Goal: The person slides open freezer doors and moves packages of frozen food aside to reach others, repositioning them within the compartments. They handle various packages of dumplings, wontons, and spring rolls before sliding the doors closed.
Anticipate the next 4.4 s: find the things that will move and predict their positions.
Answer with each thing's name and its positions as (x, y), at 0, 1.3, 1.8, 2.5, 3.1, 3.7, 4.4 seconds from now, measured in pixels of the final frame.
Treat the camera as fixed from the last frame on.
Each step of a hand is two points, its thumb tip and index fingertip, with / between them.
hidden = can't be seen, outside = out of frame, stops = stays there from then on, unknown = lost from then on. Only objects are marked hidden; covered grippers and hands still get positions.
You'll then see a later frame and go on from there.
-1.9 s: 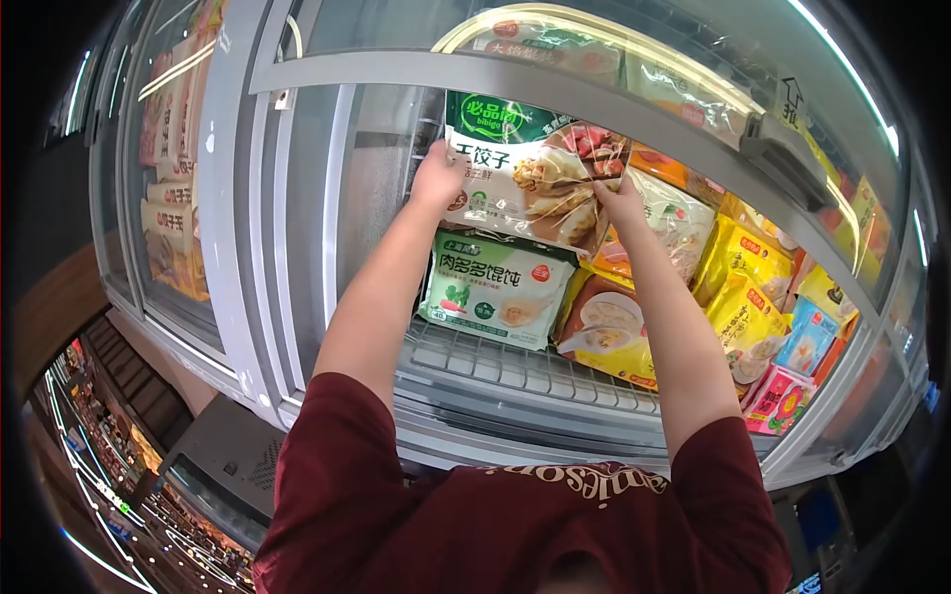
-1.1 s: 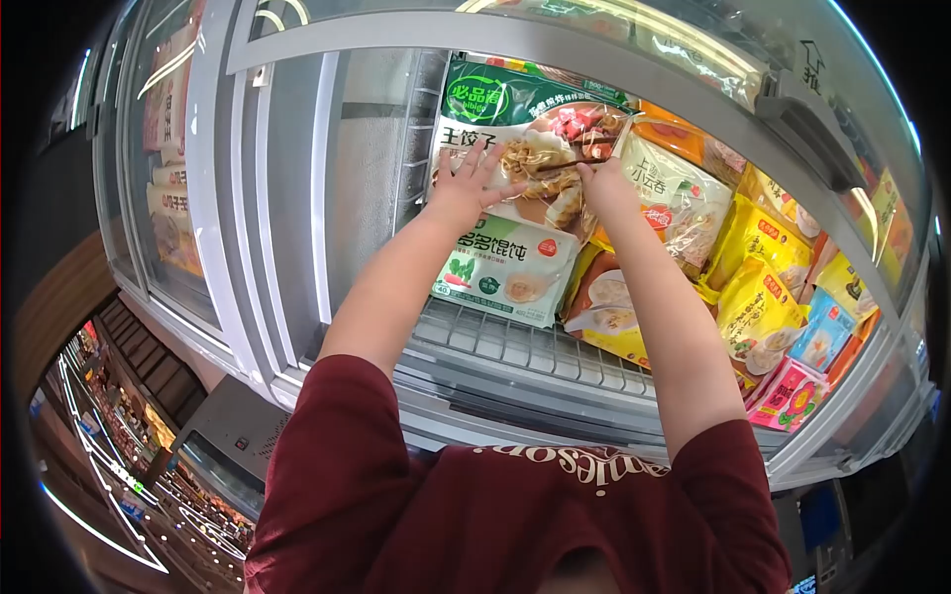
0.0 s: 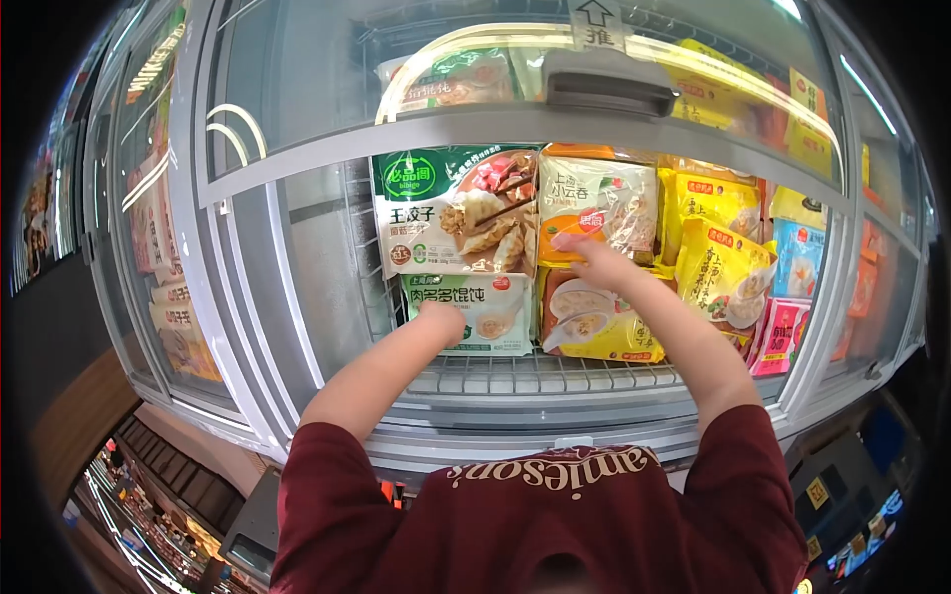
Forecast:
yellow and brown wonton bag: (600, 315) (618, 314) (632, 320) (629, 329) (622, 311) (653, 268) (653, 268)
yellow wonton bag: (724, 276) (724, 276) (724, 276) (724, 276) (724, 276) (700, 321) (706, 323)
left hand: (460, 336)/(454, 328) (579, 322)/(576, 280) (566, 291)/(561, 245) (579, 296)/(555, 257) (575, 293)/(558, 274) (561, 276)/(564, 273) (637, 356)/(641, 306)
right hand: (569, 266)/(565, 244) (641, 325)/(634, 280) (669, 306)/(640, 252) (648, 305)/(624, 253) (638, 284)/(634, 267) (691, 302)/(698, 266) (701, 327)/(692, 292)

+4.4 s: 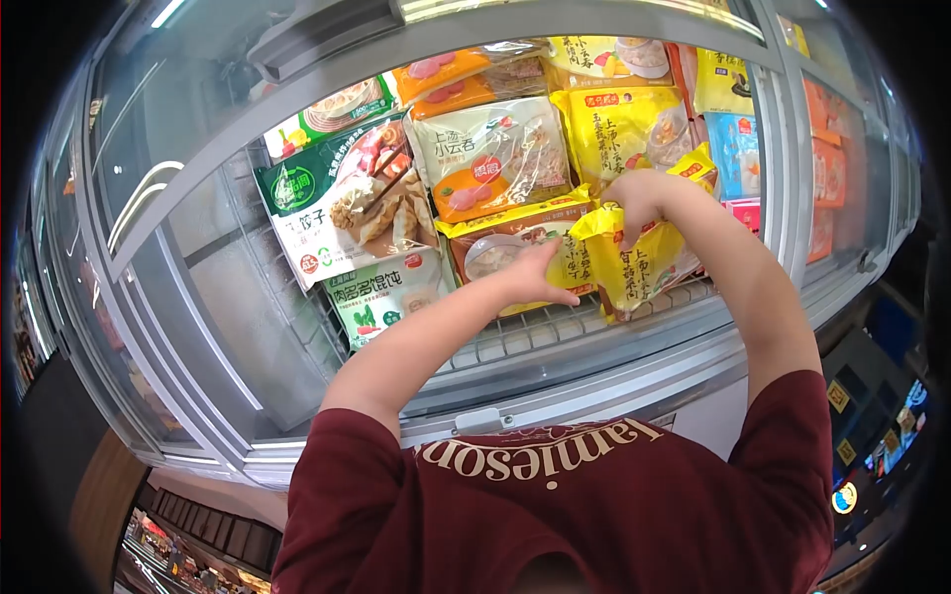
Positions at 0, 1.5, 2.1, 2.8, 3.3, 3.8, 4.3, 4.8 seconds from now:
yellow wonton bag: (642, 245) (521, 270) stops
left hand: (568, 300)/(561, 245) (466, 271)/(464, 257) (448, 231)/(454, 246) (462, 258)/(449, 254) (508, 285)/(516, 219) (511, 275)/(498, 226) (513, 263)/(495, 224) (512, 265)/(494, 226)
right hand: (632, 251)/(615, 214) (576, 193)/(572, 195) (585, 178)/(586, 182) (577, 187)/(577, 186) (549, 224)/(549, 198) (588, 107)/(604, 78) outside (522, 6)/outside

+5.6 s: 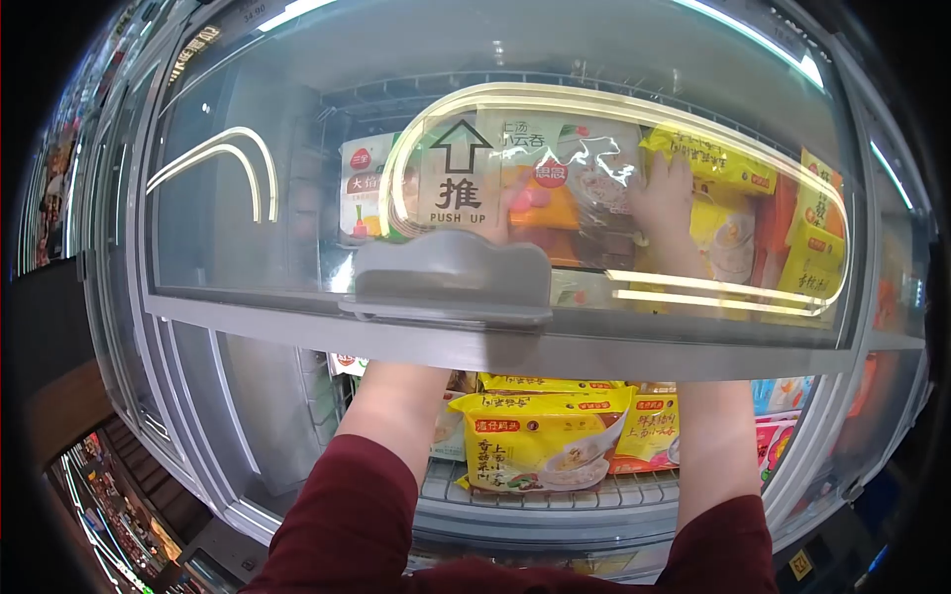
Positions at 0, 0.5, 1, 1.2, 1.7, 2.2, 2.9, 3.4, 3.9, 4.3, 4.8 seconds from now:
white and orange wonton bag: (562, 175) (571, 210) (562, 207) (563, 207) (565, 199) (565, 199) (565, 199) (565, 199) (565, 199) (565, 199) hidden
sliding glass freezer door: (483, 171) (483, 171) (483, 171) (483, 171) (483, 171) (431, 120) (434, 456) (419, 451) (398, 414) stops
black shopping basket with orange handle: hidden hidden hidden hidden (301, 510) (301, 510) (301, 510) (301, 510) (292, 516) (282, 518) (246, 504)
left hand: (534, 235)/(532, 173) (525, 240)/(491, 219) (549, 267)/(575, 229) (561, 261)/(572, 217) (431, 500)/(447, 478) (341, 572)/(321, 552) (342, 569)/(295, 564) outside outside outside (267, 567)/(266, 565)
right hand: (631, 178)/(656, 150) (618, 249)/(643, 242) (604, 267)/(625, 238) (604, 261)/(616, 225) (585, 479)/(595, 424) (398, 315)/(434, 267) outside outside outside/(295, 590) (310, 587)/(298, 581) (251, 558)/(244, 554)

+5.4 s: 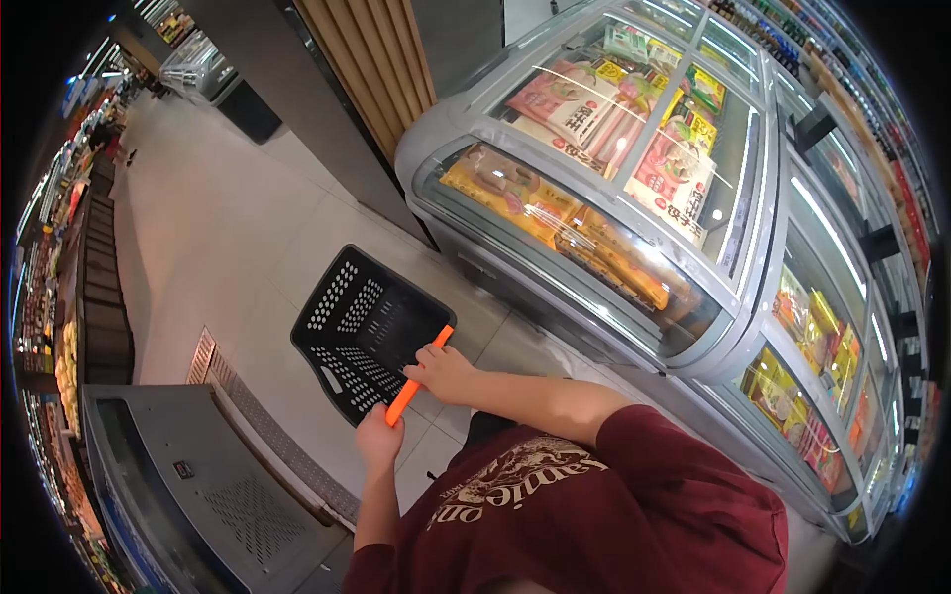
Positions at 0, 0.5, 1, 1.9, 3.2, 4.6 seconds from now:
black shopping basket with orange handle: (371, 336) (348, 295) (357, 266) hidden hidden hidden
sliding glass freezer door: (587, 97) (587, 97) (587, 97) (595, 111) (687, 172) (687, 172)
left hand: (397, 416)/(386, 415) (330, 375)/(323, 374) (331, 326)/(317, 318) (584, 47)/(569, 50) (553, 154)/(556, 146) (567, 172)/(558, 172)
right hand: (423, 387)/(411, 372) (651, 225)/(668, 198) (665, 221)/(681, 199) (675, 219)/(688, 206) stops

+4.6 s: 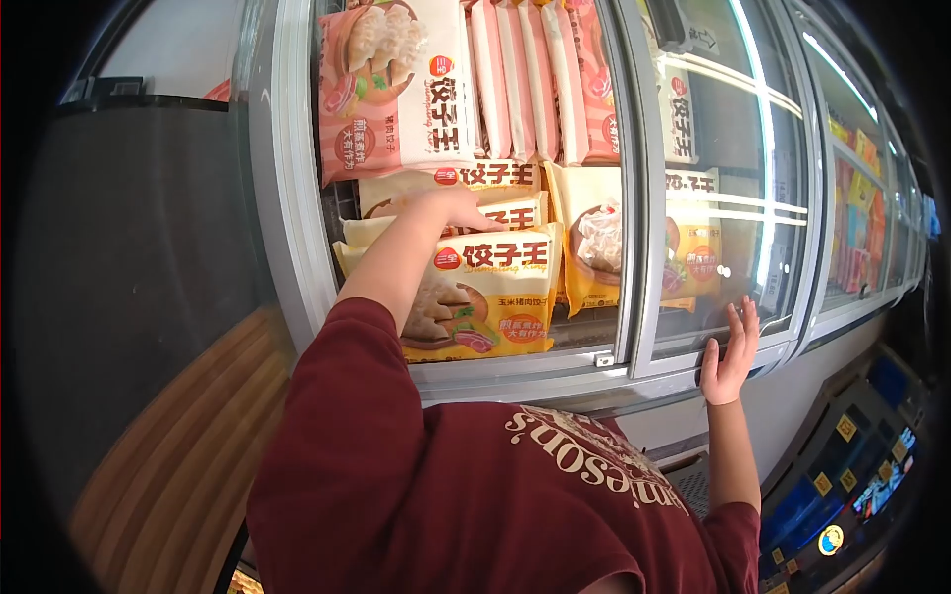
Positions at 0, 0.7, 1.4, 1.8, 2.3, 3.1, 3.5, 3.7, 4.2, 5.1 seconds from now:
cream and yellow dumpling bag: (446, 223) (458, 213) (520, 136) (692, 230) (690, 249) (669, 267) stops
cream and yellow dumpling bag: (449, 181) (449, 181) (449, 181) (449, 181) (449, 181) (449, 181) (449, 181) (449, 181) (449, 181) (439, 199)
left hand: (497, 231)/(476, 213) (492, 220)/(477, 208) (529, 54)/(512, 64) (696, 180)/(679, 175) (684, 225)/(669, 212) (586, 208)/(589, 174) (590, 203)/(588, 176) (591, 205)/(589, 181) (581, 213)/(579, 194) (381, 184)/(362, 188)

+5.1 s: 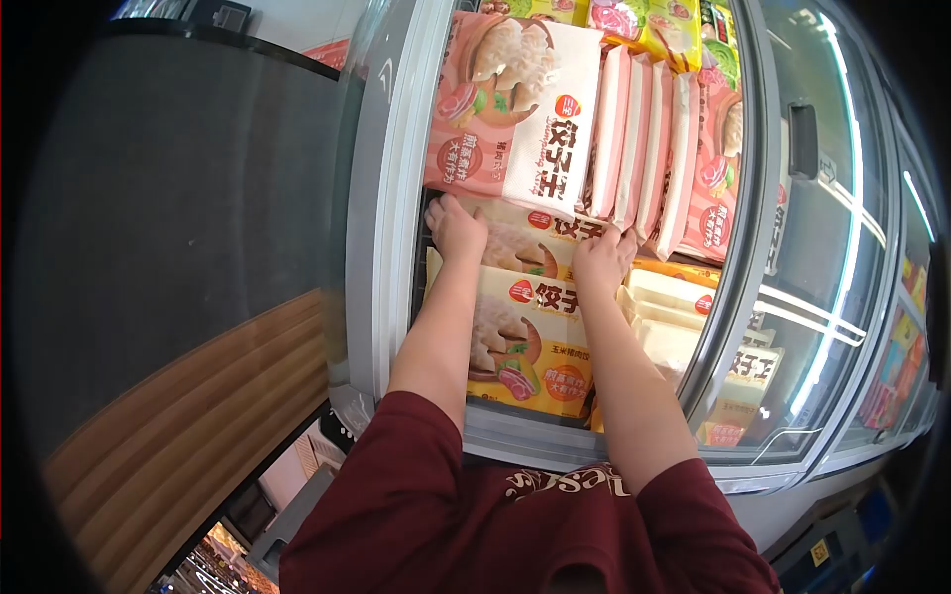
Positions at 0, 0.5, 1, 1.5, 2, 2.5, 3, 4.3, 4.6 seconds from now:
left hand: (474, 205)/(454, 202) (472, 209)/(444, 225) (467, 216)/(445, 223) (507, 216)/(491, 207) (516, 199)/(490, 189) (480, 241)/(472, 239) (524, 236)/(513, 241) (452, 146)/(448, 160) (457, 180)/(453, 186)
right hand: (598, 242)/(612, 229) (602, 227)/(633, 240) (597, 247)/(606, 246) (547, 256)/(560, 234) (533, 250)/(552, 239) (521, 269)/(530, 253) (535, 246)/(552, 235) (564, 92)/(598, 100) (551, 118)/(584, 107)

